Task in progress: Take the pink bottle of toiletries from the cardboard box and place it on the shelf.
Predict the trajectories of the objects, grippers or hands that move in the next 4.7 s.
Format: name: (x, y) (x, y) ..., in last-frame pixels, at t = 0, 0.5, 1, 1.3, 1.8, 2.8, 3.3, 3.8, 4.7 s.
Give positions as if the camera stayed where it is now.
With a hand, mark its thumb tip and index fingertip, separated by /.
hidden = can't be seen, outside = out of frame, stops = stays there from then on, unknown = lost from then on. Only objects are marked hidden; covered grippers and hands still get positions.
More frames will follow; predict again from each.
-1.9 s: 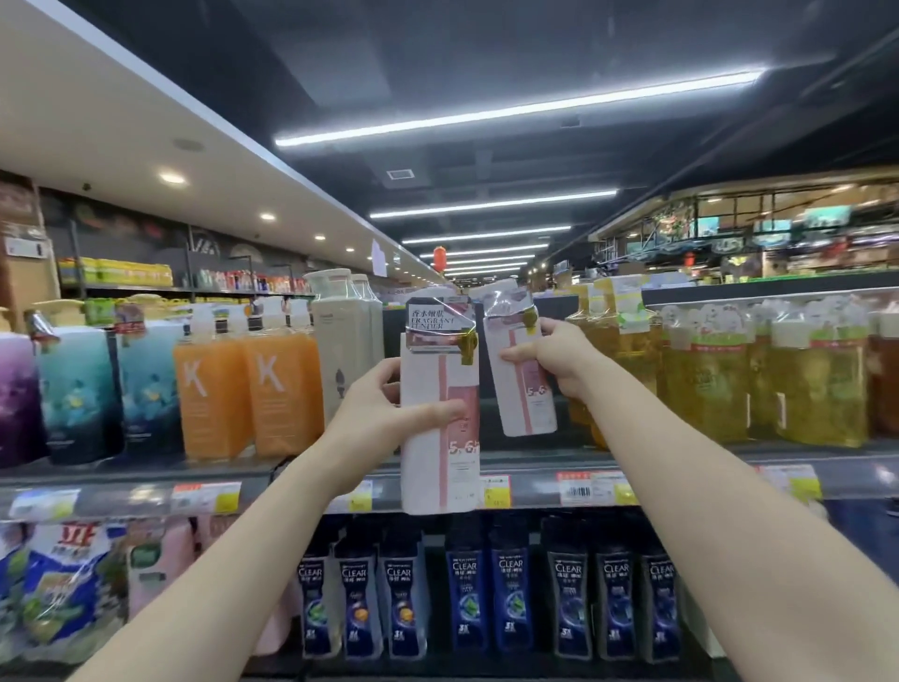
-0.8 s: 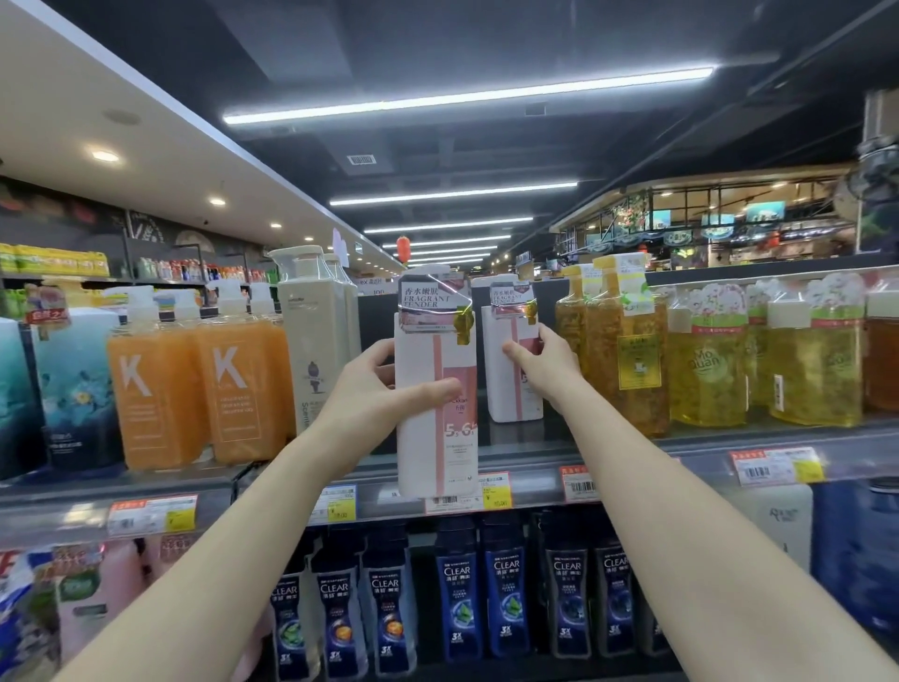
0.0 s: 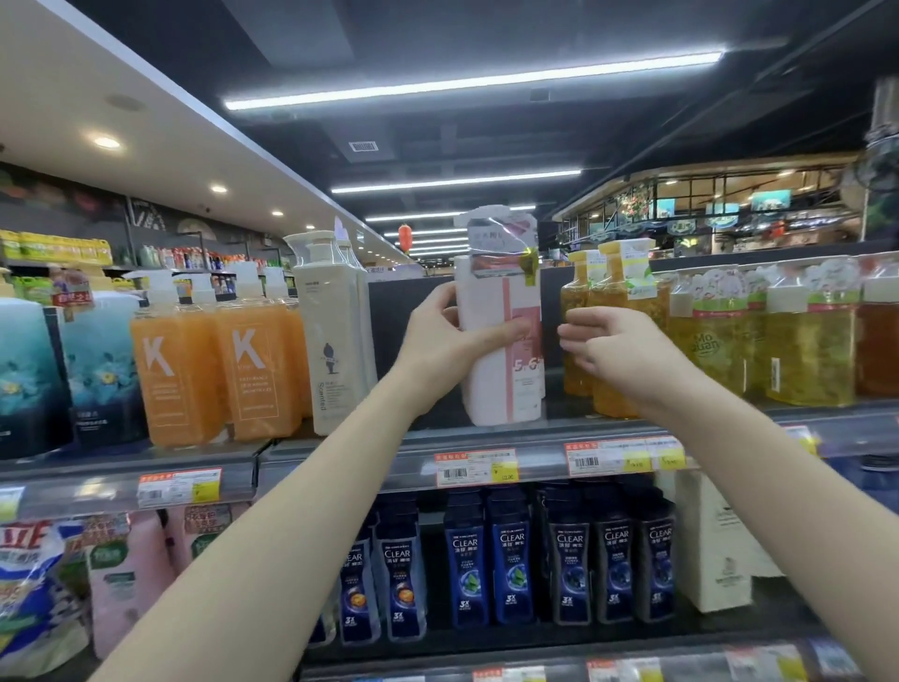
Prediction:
white and pink pump bottle: (500, 326) (538, 347) (536, 345) (534, 343) (537, 331) stops
left hand: (522, 330)/(488, 290) (566, 340)/(533, 315) (557, 346)/(512, 313) (556, 342)/(512, 310) (539, 351)/(489, 333) outside outside outside outside
right hand: (594, 360)/(574, 319) (633, 362)/(616, 307) (606, 383)/(589, 327) (603, 394)/(578, 343) (589, 398)/(568, 343) outside unknown

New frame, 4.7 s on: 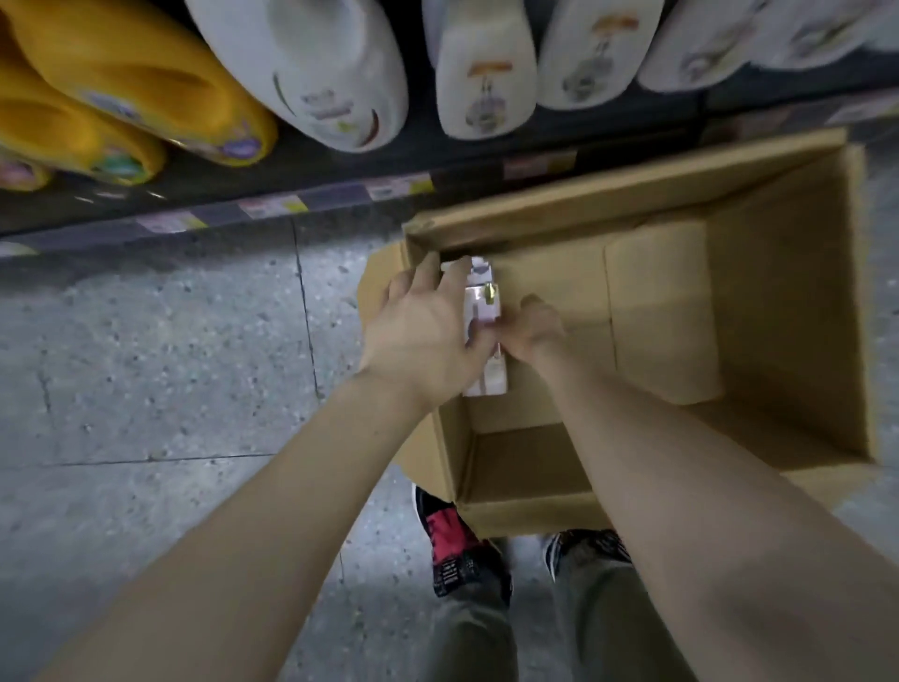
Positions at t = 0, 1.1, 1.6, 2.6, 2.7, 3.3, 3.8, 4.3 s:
left hand: (483, 323)/(461, 258) (440, 356)/(427, 293) unknown
right hand: (487, 326)/(510, 323) (482, 360)/(498, 329) unknown

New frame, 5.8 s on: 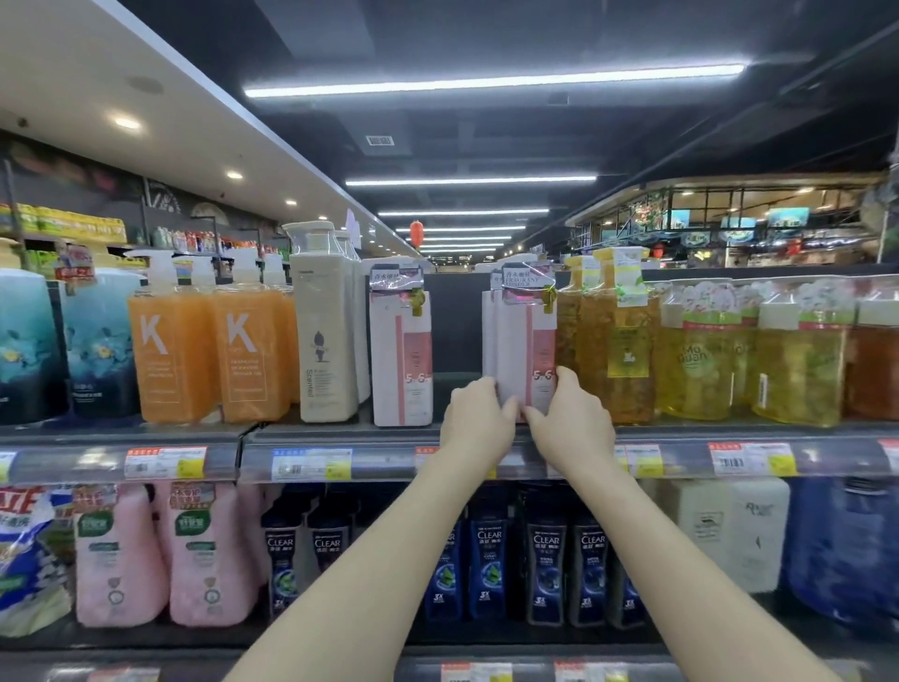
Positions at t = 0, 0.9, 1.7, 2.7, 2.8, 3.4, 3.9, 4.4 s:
white and pink pump bottle: (525, 342) (510, 347) stops
left hand: (513, 395)/(502, 404) (496, 396)/(488, 390) (611, 393)/(591, 396) (666, 384)/(635, 359) (725, 379)/(699, 350) (709, 384)/(678, 376) (717, 383)/(675, 370) (720, 384)/(671, 364)
right hand: (528, 403)/(555, 371) (517, 401)/(540, 364) (632, 399)/(652, 370) (701, 375)/(710, 364) (729, 373)/(744, 363) (720, 390)/(719, 381) (720, 391)/(727, 358) (722, 393)/(731, 358)

